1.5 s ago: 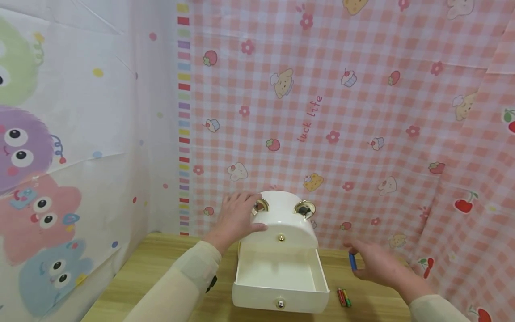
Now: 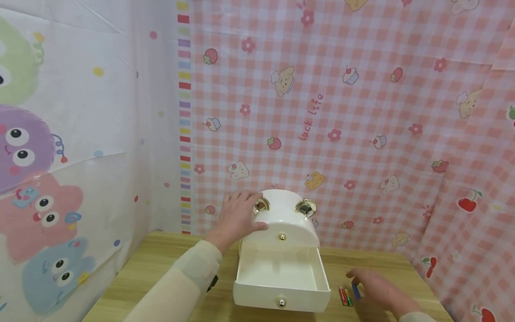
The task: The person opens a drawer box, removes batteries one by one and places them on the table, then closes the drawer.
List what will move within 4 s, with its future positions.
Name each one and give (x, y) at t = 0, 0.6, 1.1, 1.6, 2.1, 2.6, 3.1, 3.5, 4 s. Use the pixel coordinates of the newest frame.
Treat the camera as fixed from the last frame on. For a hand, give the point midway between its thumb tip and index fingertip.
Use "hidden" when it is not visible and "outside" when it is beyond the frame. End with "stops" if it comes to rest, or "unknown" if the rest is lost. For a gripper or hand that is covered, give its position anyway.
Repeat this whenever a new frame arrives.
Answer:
right hand: (347, 282) (346, 289) (345, 290) (345, 289) (345, 291) (344, 283) (344, 274) (338, 263) (318, 255)

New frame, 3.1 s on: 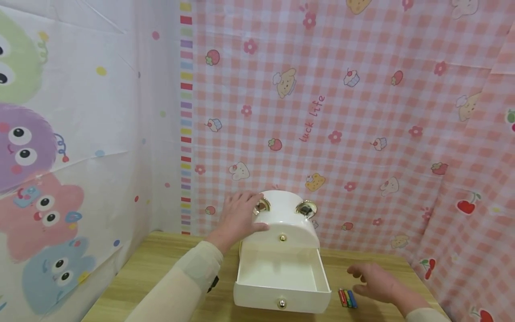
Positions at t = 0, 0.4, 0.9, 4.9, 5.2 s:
right hand: (344, 275) (338, 264) (318, 256) (298, 274) unknown

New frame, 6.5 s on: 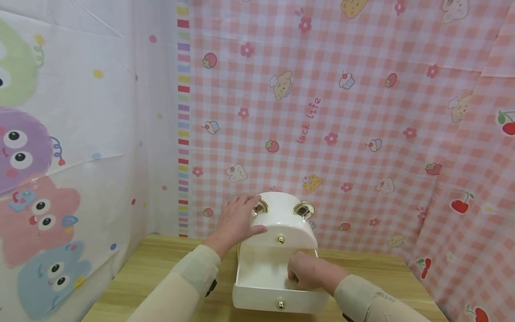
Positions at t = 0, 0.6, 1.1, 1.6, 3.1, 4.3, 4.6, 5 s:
green and gold battery: (295, 278) (297, 278) (297, 277) (300, 271) (337, 247) (362, 252) (365, 259) (363, 268)
right hand: (297, 276) (301, 277) (293, 278) (295, 272) (328, 246) (352, 251) (355, 256) (354, 264)

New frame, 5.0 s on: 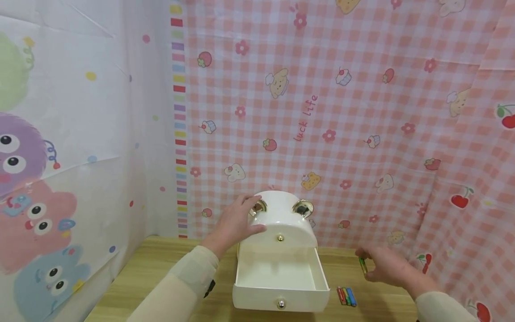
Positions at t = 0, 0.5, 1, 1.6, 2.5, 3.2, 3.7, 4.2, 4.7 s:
green and gold battery: (363, 266) (361, 275) (361, 282) (361, 287) (357, 294) stops
right hand: (354, 262) (352, 271) (352, 278) (354, 281) (351, 288) (349, 290) (349, 290) (348, 291) (346, 283)

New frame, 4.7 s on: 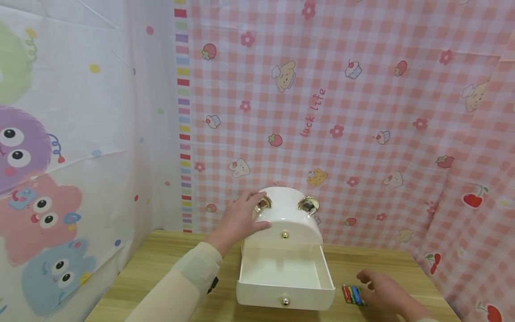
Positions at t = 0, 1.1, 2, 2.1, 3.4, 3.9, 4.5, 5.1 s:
white rectangular drawer with gold knob: (286, 289) (286, 289) (286, 289) (285, 289) (284, 285) (285, 278) (284, 272) (285, 263)
right hand: (351, 281) (317, 309) (286, 304) (284, 303) (281, 294) (282, 286) (281, 278) (280, 271)

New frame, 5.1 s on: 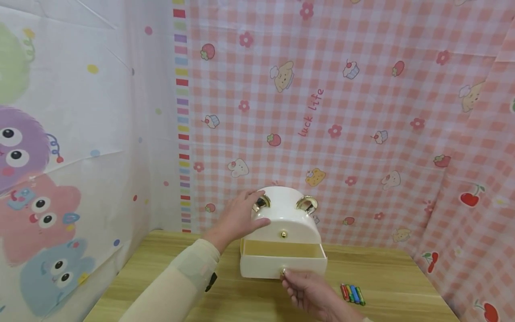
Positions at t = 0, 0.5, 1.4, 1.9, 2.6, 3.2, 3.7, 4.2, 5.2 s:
white rectangular drawer with gold knob: (283, 262) (282, 255) (281, 249) stops
right hand: (279, 270) (277, 262) (276, 253) (275, 255) (276, 267) (274, 270) (274, 270) (273, 271) (272, 280)

